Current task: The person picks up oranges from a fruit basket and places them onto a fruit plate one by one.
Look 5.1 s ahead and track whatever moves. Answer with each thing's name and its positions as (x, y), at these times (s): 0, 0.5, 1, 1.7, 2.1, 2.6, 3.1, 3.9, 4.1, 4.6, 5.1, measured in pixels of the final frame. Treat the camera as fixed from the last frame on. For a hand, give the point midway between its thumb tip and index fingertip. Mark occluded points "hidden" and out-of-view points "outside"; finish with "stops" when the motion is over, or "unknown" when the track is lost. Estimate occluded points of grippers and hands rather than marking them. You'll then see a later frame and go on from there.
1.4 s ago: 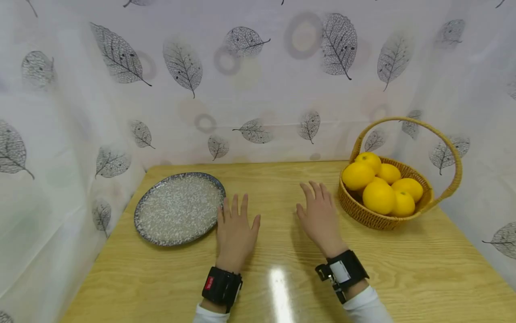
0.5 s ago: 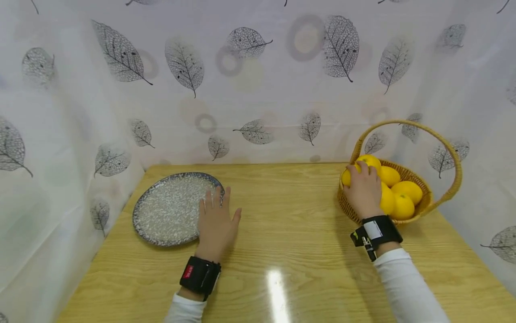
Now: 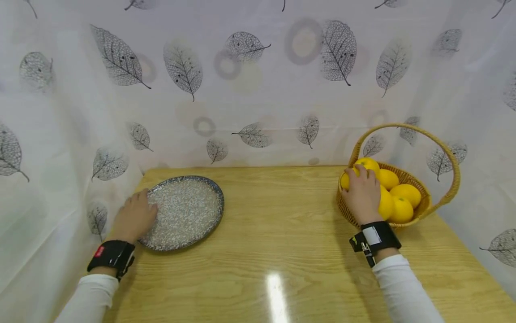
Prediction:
speckled gray plate: (179, 213) (178, 214) (180, 214) (215, 223) (237, 227) (265, 235) (282, 238) stops
left hand: (151, 199) (132, 207) (137, 208) (174, 211) (196, 214) (220, 221) (234, 221) (243, 210) (246, 209) (244, 209) (242, 211)

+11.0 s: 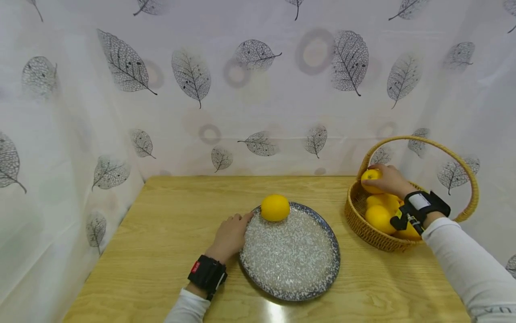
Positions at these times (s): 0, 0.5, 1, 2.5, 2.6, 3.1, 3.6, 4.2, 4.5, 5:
orange: (374, 181) (375, 180) (371, 176) (329, 186) (327, 187) (317, 190) (309, 199) (303, 207) (302, 209) (302, 212)
right hand: (366, 175) (367, 174) (363, 172) (323, 184) (322, 185) (312, 188) (304, 196) (296, 205) (295, 207) (294, 210)

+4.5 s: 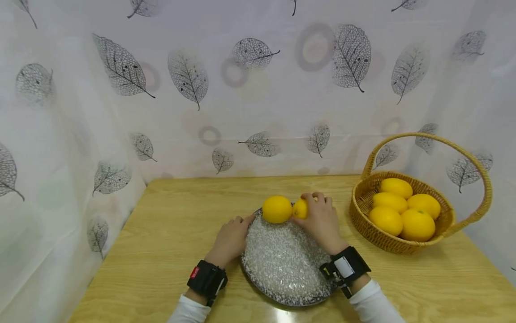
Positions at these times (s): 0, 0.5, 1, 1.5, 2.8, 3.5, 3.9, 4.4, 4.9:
right hand: (297, 209) (296, 212) (297, 212) (298, 211) (311, 201) (346, 189) (362, 187) (370, 191) (372, 200)

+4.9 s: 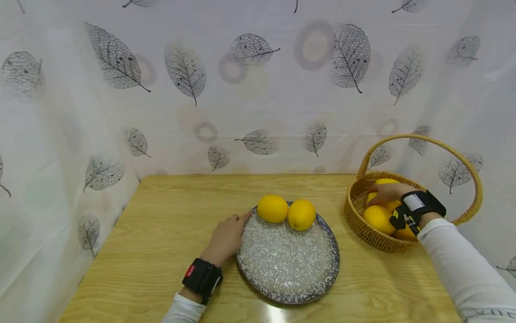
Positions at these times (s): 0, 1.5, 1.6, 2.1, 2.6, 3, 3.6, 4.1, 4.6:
orange: (383, 200) (382, 198) (382, 198) (381, 196) (379, 193) (370, 192) (357, 194) (342, 196) (327, 198)
right hand: (367, 199) (368, 197) (368, 196) (369, 191) (367, 187) (361, 186) (348, 186) (334, 190) (319, 191)

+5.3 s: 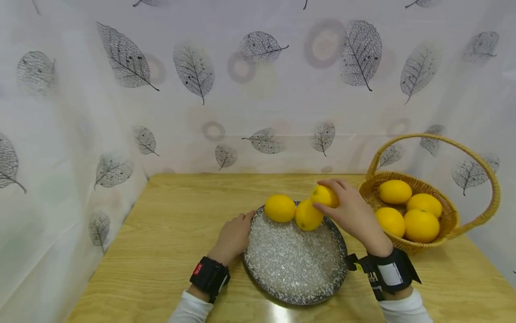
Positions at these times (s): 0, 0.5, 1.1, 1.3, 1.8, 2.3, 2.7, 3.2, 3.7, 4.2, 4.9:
orange: (325, 198) (312, 200) (289, 209) (280, 213) (269, 224) (263, 233) (262, 235) (262, 234) stops
right hand: (316, 194) (303, 197) (280, 208) (272, 213) (260, 225) (256, 233) (255, 239) (256, 239) (261, 232) (258, 235) (256, 236)

